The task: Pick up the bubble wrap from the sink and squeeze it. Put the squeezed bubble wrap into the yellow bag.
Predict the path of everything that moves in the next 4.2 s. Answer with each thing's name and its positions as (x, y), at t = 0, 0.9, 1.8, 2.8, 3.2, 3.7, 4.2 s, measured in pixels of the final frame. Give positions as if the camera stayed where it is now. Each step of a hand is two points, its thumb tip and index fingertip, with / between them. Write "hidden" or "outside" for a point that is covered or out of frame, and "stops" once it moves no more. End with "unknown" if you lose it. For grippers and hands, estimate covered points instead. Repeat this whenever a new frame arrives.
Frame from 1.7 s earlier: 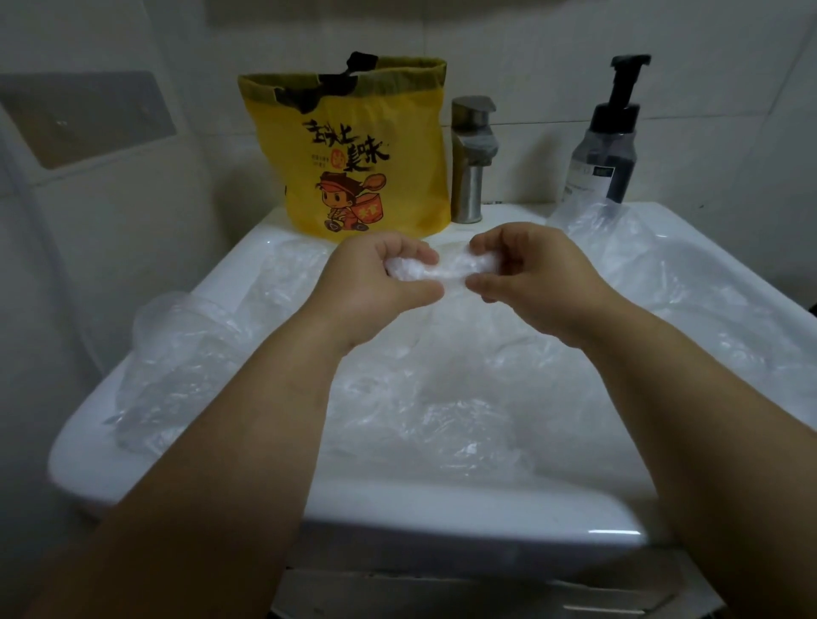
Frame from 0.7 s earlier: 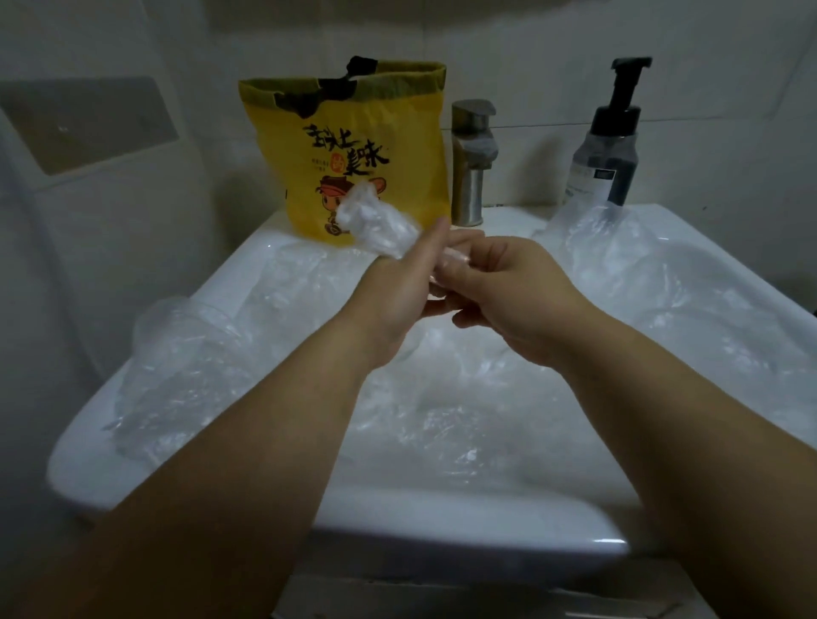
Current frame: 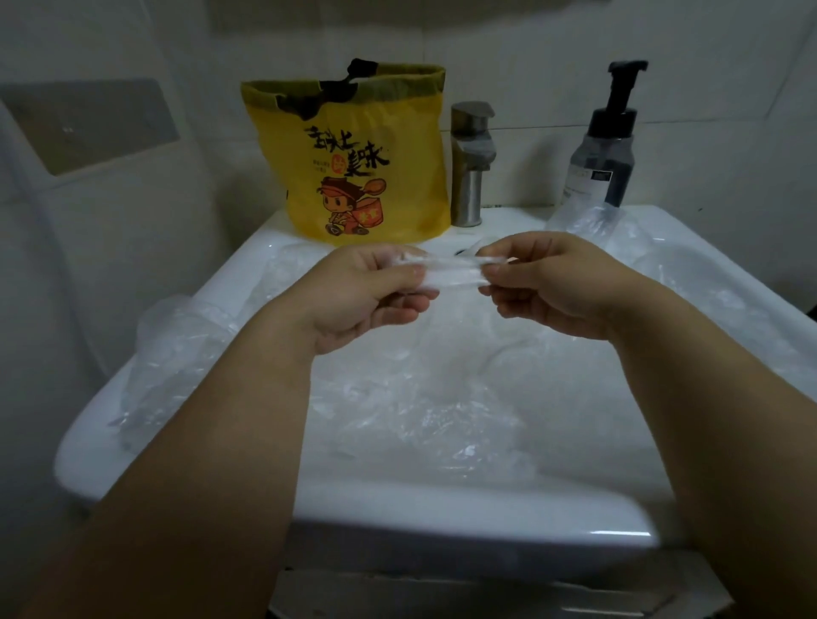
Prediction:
clear plastic wrap: (451, 269) (434, 254) (430, 256) (337, 80) hidden hidden hidden
clear plastic wrap: hidden hidden hidden hidden hidden (436, 279) (456, 230)
left hand: (426, 271)/(439, 267) (426, 242)/(417, 226) (404, 222)/(415, 238) (263, 48)/(264, 27) (410, 225)/(393, 205) (436, 224)/(439, 245) (388, 208)/(385, 237)
right hand: (477, 270)/(465, 265) (461, 271)/(454, 273) (460, 271)/(453, 276) (363, 11)/outside (446, 177)/(447, 169) (435, 274)/(436, 257) (507, 194)/(495, 217)

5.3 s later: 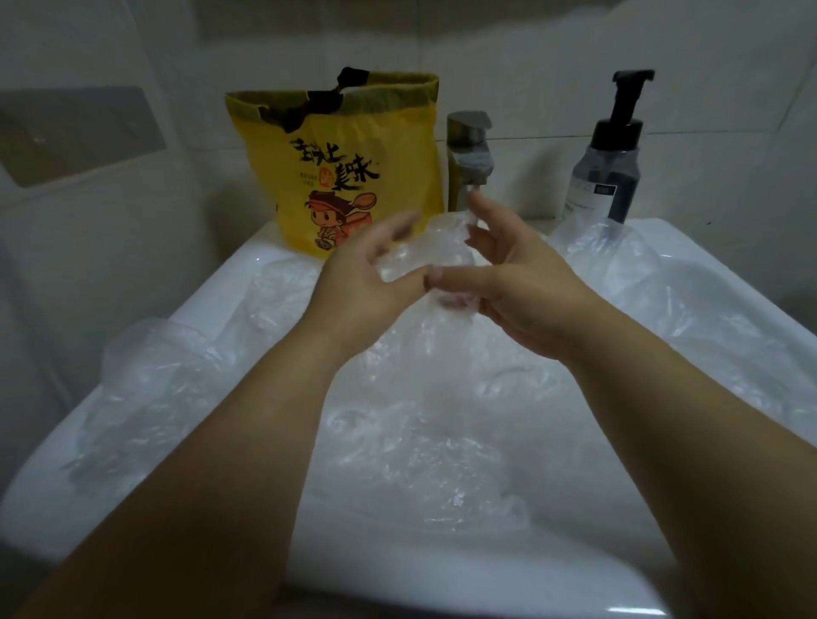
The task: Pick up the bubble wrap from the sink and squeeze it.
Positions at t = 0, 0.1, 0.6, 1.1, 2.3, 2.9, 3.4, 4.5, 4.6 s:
clear plastic wrap: (440, 287) (437, 291) (411, 312) (447, 280) (435, 267) (437, 285) (461, 251) (425, 240) (440, 248)
left hand: (436, 262)/(424, 204) (425, 251)/(440, 251) (411, 253)/(411, 258) (423, 272)/(428, 260) (362, 226)/(345, 212) (364, 262)/(370, 240) (371, 246)/(380, 237) (453, 307)/(429, 277) (456, 314)/(439, 290)
right hand: (424, 279)/(459, 192) (417, 305)/(450, 198) (437, 306)/(428, 294) (471, 239)/(469, 248) (522, 221)/(518, 217) (502, 285)/(503, 238) (552, 208)/(535, 215) (440, 240)/(420, 261) (426, 261)/(415, 275)

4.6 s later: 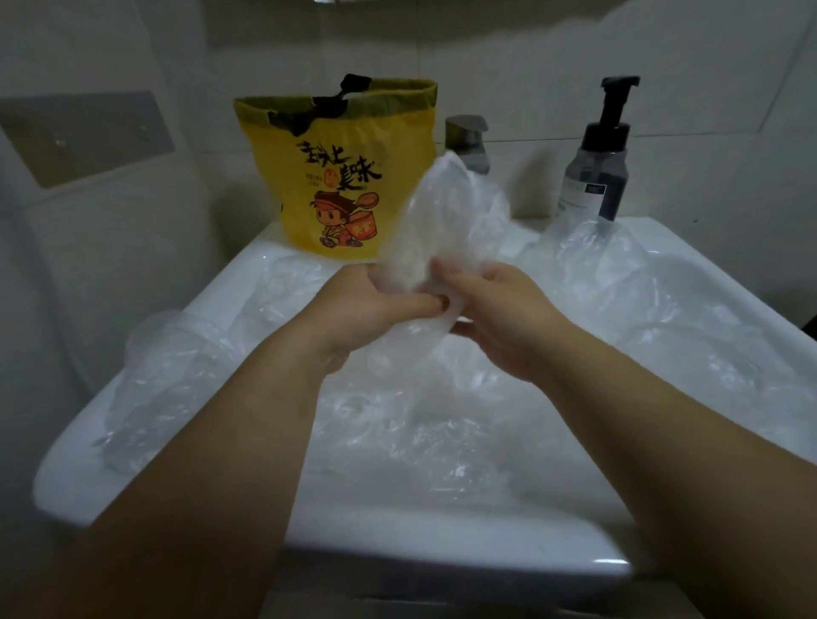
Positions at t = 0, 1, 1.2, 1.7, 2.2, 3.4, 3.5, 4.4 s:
clear plastic wrap: (440, 243) (479, 231) (472, 221) (466, 254) (467, 284) (416, 255) (432, 255) (436, 312)
left hand: (456, 304)/(440, 283) (460, 303)/(460, 286) (455, 287)/(463, 285) (458, 318)/(465, 317) (456, 278)/(465, 276) (414, 279)/(423, 261) (426, 284)/(439, 266) (427, 267)/(435, 278)
right hand: (427, 254)/(417, 268) (508, 206)/(465, 231) (486, 199)/(422, 247) (467, 218)/(426, 246) (466, 235)/(431, 255) (418, 261)/(418, 282) (436, 243)/(434, 264) (428, 278)/(462, 240)

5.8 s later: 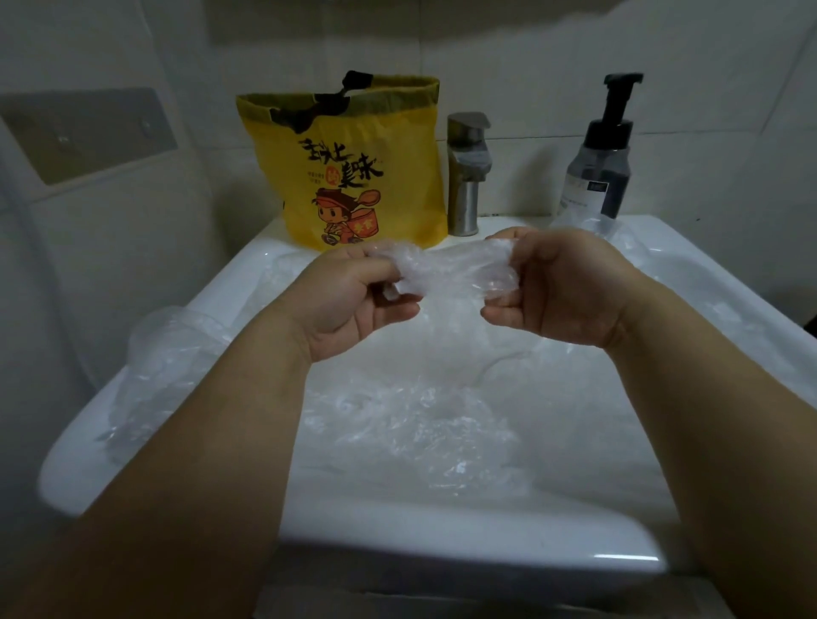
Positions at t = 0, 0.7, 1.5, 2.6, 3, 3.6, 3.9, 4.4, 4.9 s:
clear plastic wrap: (449, 271) (445, 276) (441, 277) (409, 267) (442, 260) (451, 266) (443, 272) (423, 252) (395, 264)
left hand: (406, 271)/(420, 266) (429, 292)/(433, 259) (419, 261)/(414, 249) (404, 224)/(405, 245) (412, 242)/(424, 258) (402, 271)/(422, 263) (399, 269)/(416, 270) (413, 240)/(397, 228) (402, 218)/(445, 249)
right hand: (498, 254)/(482, 248) (465, 296)/(463, 245) (454, 255)/(446, 276) (434, 285)/(431, 311) (473, 260)/(459, 259) (479, 251)/(477, 256) (467, 269)/(469, 264) (455, 270)/(452, 288) (427, 286)/(429, 311)

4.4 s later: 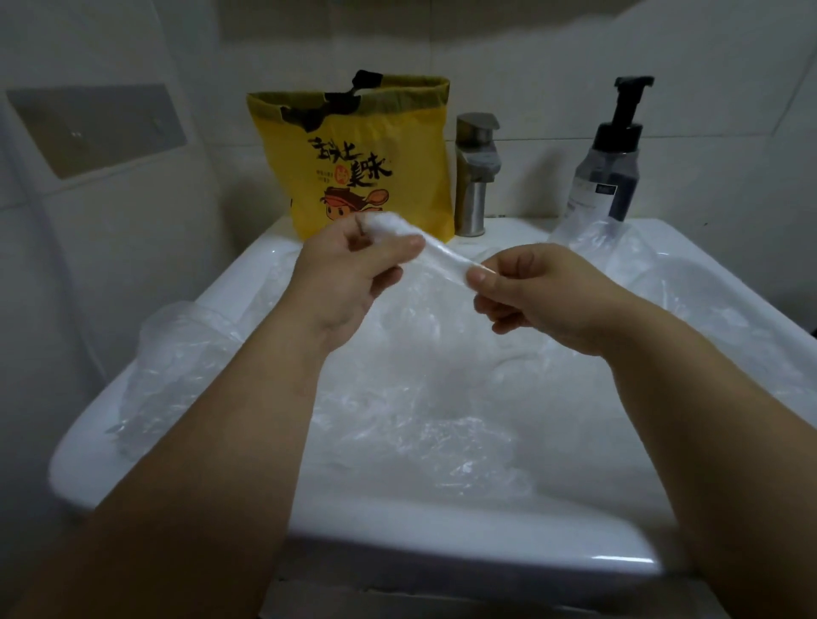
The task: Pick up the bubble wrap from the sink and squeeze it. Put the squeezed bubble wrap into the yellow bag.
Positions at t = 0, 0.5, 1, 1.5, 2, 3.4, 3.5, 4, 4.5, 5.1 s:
clear plastic wrap: (431, 251) (404, 263) (390, 153) (358, 30) hidden hidden hidden hidden hidden hidden
clear plastic wrap: hidden hidden hidden hidden hidden (484, 250) (473, 247) (455, 289) (470, 292) (500, 280)
left hand: (421, 240)/(406, 227) (411, 217)/(454, 249) (341, 124)/(353, 128) (268, 25)/(240, 11) (320, 144)/(330, 136) (503, 278)/(494, 248) (470, 252)/(466, 249) (454, 257)/(445, 281) (460, 323)/(485, 244) (458, 246)/(463, 217)
right hand: (463, 270)/(460, 288) (435, 285)/(436, 311) (431, 162)/(435, 193) outside (417, 112)/(406, 118) (501, 192)/(461, 218) (511, 173)/(490, 176) (453, 231)/(475, 208) (479, 209)/(475, 231) (535, 183)/(521, 204)

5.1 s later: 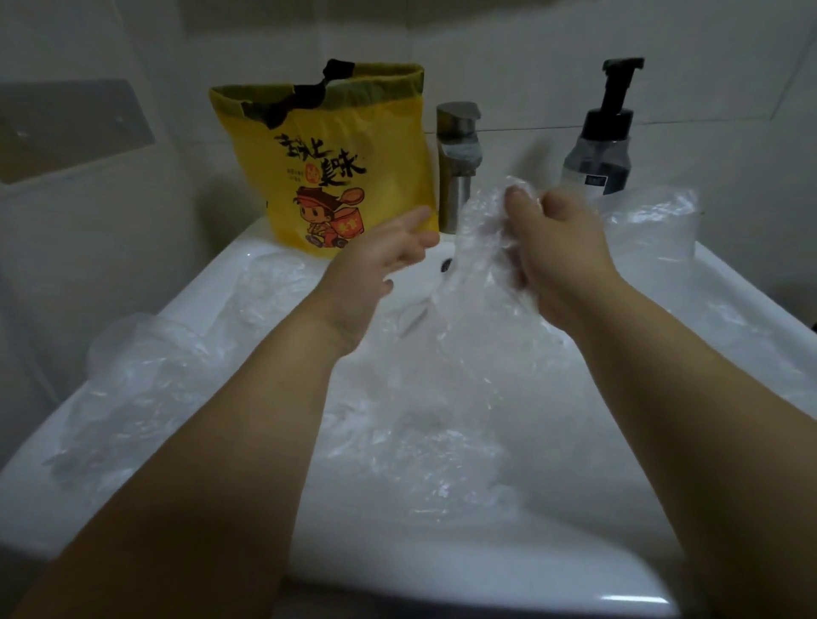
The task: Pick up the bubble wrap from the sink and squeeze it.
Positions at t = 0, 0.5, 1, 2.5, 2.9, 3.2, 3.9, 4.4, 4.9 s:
clear plastic wrap: (483, 281) (439, 234) (443, 248) (431, 247) (432, 252) (433, 263) (380, 230) (343, 240) (392, 263)
left hand: (433, 247)/(441, 215) (371, 204)/(394, 213) (369, 219)/(373, 217) (346, 226)/(355, 235) (347, 221)/(356, 237) (402, 231)/(408, 245) (314, 185)/(331, 178) (370, 221)/(374, 219) (355, 251)/(360, 247)
right hand: (517, 176)/(503, 199) (474, 193)/(434, 229) (521, 191)/(506, 214) (522, 190)/(509, 207) (476, 239)/(483, 216) (481, 227)/(493, 210) (442, 279)/(439, 283) (401, 309)/(399, 311) (463, 219)/(429, 222)

